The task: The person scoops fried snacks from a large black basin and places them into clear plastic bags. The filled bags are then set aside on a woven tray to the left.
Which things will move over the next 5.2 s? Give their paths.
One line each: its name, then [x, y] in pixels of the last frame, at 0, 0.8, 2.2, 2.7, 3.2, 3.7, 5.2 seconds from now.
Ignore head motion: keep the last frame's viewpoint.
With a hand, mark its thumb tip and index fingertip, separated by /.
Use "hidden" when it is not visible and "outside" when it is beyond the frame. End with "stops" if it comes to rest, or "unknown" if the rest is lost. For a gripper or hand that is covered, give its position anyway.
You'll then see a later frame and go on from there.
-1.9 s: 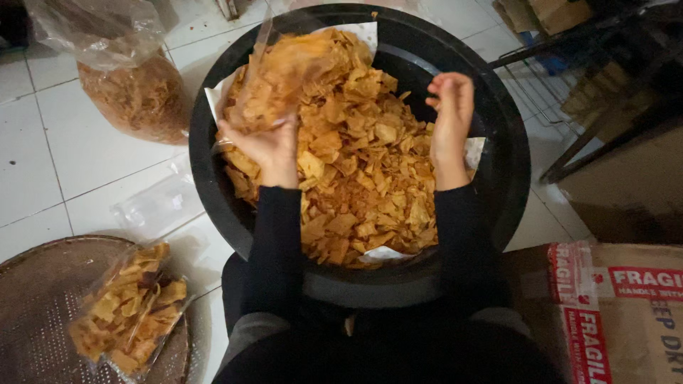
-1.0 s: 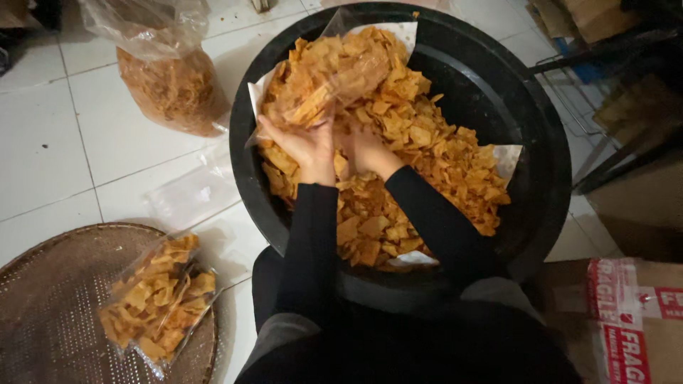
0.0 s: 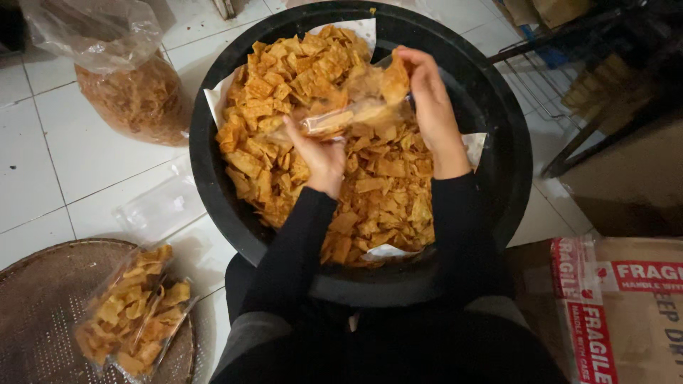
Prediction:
clear plastic snack bag: [347, 105] [309, 111] [323, 101] [321, 102] [304, 100] [311, 104] [275, 93]
left hand: [283, 119]/[306, 107] [234, 109]/[250, 83] [279, 96]/[294, 81] [275, 102]/[286, 86] [244, 99]/[264, 77] [277, 104]/[286, 92] [227, 121]/[235, 99]
right hand: [416, 68]/[402, 54] [355, 132]/[334, 116] [348, 131]/[352, 101] [353, 116]/[362, 112] [364, 114]/[365, 109] [354, 123]/[351, 117] [304, 158]/[319, 124]

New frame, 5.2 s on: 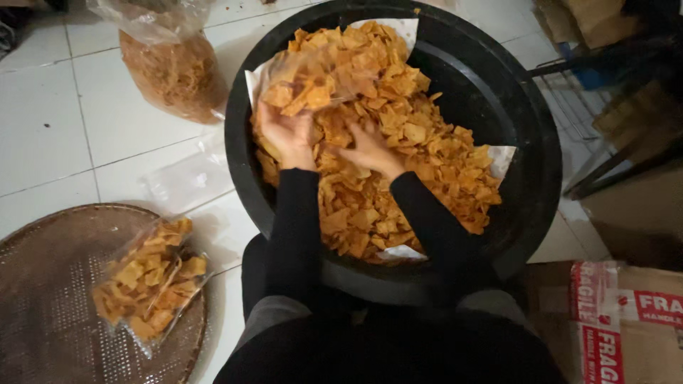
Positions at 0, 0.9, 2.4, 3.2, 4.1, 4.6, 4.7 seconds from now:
clear plastic snack bag: [312, 81] [322, 60] [321, 103] [361, 98] [367, 116] [354, 113] [352, 112]
handful of fried chips: hidden hidden [379, 155] [398, 80] hidden hidden hidden
left hand: [260, 102]/[271, 82] [273, 95]/[285, 79] [270, 132]/[284, 112] [301, 144]/[318, 126] [300, 140]/[322, 121] [299, 131]/[319, 115] [301, 130]/[323, 115]
right hand: [331, 151]/[349, 118] [411, 88]/[425, 62] [377, 171]/[373, 136] [387, 86]/[397, 36] [411, 118]/[419, 112] [381, 164]/[379, 139] [382, 163]/[384, 141]

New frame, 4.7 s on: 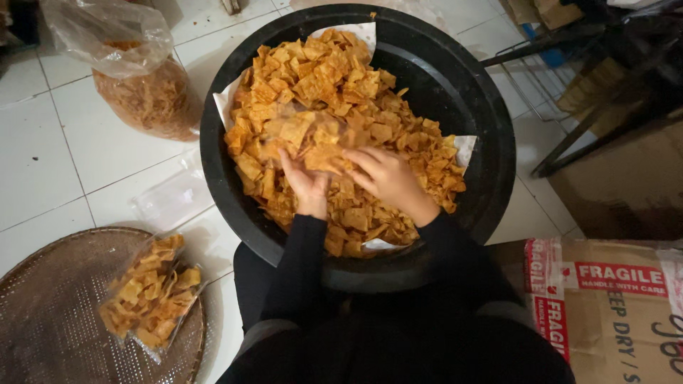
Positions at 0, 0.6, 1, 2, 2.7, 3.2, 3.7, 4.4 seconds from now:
clear plastic snack bag: [309, 141] [301, 135] [216, 128] [97, 241] stops
left hand: [277, 149]/[296, 131] [286, 144]/[309, 125] [238, 136]/[250, 121] [124, 230]/[111, 236] [219, 192]/[209, 178] [229, 182]/[210, 166] [249, 247]/[232, 228] [240, 183]/[233, 167]
right hand: [349, 175]/[348, 155] [347, 161]/[340, 145] [297, 165]/[273, 149] [419, 178]/[422, 170] [354, 167]/[354, 156] [349, 175]/[349, 166] [345, 175]/[345, 165] [357, 175]/[358, 165]

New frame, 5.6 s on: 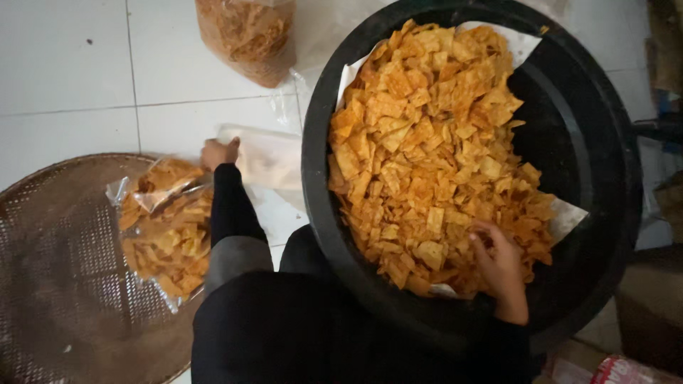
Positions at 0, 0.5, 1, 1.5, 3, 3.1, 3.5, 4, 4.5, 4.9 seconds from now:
stack of empty clear plastic bags: [261, 157] [274, 170] [303, 213] [286, 225] [285, 218] [289, 194] [285, 203] [316, 347] [263, 306] [201, 282]
left hand: [240, 137]/[216, 143] [249, 145]/[244, 151] [283, 147]/[265, 155] [245, 149]/[221, 129] [289, 235]/[279, 240] [294, 232]/[286, 231] [275, 166]/[287, 170] [255, 175]/[267, 156] [219, 198]/[223, 161] [169, 232]/[175, 221]
right hand: [474, 234]/[478, 222] [471, 239]/[474, 227] [476, 242]/[479, 230] [478, 246]/[480, 232] [469, 246]/[471, 233] [469, 245]/[470, 233] [469, 248]/[473, 235] stops

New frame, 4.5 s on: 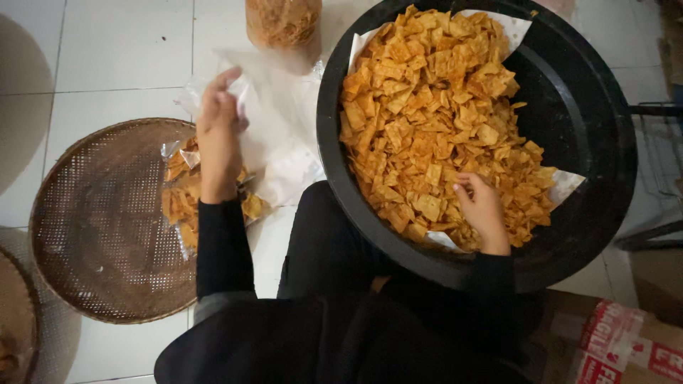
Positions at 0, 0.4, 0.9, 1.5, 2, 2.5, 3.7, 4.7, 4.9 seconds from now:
stack of empty clear plastic bags: [251, 107] [218, 159] [261, 69] [286, 125] [230, 100] [323, 239] [335, 255] [311, 229] [311, 229]
clear plastic snack bag: hidden hidden hidden hidden hidden hidden hidden [338, 142] [432, 93]
left hand: [234, 99]/[239, 72] [200, 153]/[205, 146] [254, 106]/[234, 101] [292, 165]/[278, 150] [227, 120]/[226, 112] [284, 228]/[281, 220] [294, 224]/[290, 220] [299, 140]/[303, 141] [452, 136]/[460, 127]
right hand: [455, 184]/[459, 175] [454, 184]/[456, 176] [456, 185]/[458, 176] [450, 183]/[453, 174] [452, 185]/[454, 177] [450, 184]/[453, 178] [449, 193]/[451, 184] [499, 184]/[501, 173] [513, 194]/[512, 178]

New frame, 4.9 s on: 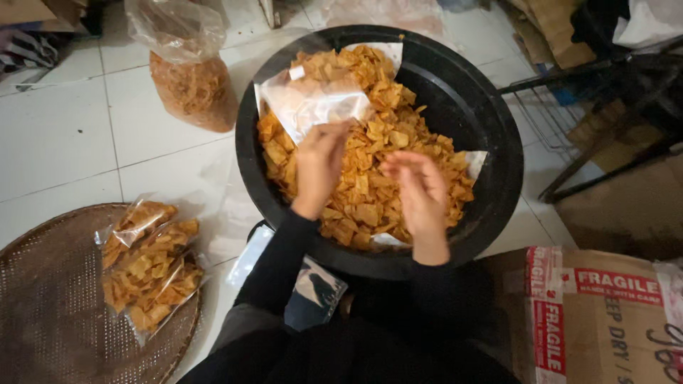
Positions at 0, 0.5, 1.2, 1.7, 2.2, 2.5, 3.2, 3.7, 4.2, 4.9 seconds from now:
clear plastic snack bag: [315, 105] [381, 129] [350, 155] [309, 106] [332, 104] [338, 96] [344, 99] [345, 102] [340, 96] [335, 101]
handful of fried chips: hidden hidden hidden hidden hidden hidden [406, 112] [384, 59] hidden hidden
left hand: [343, 135]/[345, 125] [386, 179]/[393, 167] [328, 106]/[344, 92] [252, 100]/[261, 92] [276, 98]/[286, 101] [279, 103]/[299, 104] [292, 117]/[315, 116] [295, 122]/[319, 118] [283, 118]/[308, 105] [285, 115]/[313, 102]
right hand: [405, 168]/[399, 156] [397, 177]/[392, 155] [334, 155]/[340, 111] [406, 97]/[404, 96] [387, 101]/[383, 107] [357, 131]/[371, 106] [396, 122]/[399, 110] [381, 72]/[376, 55] [379, 73]/[392, 57] [346, 128]/[355, 102]

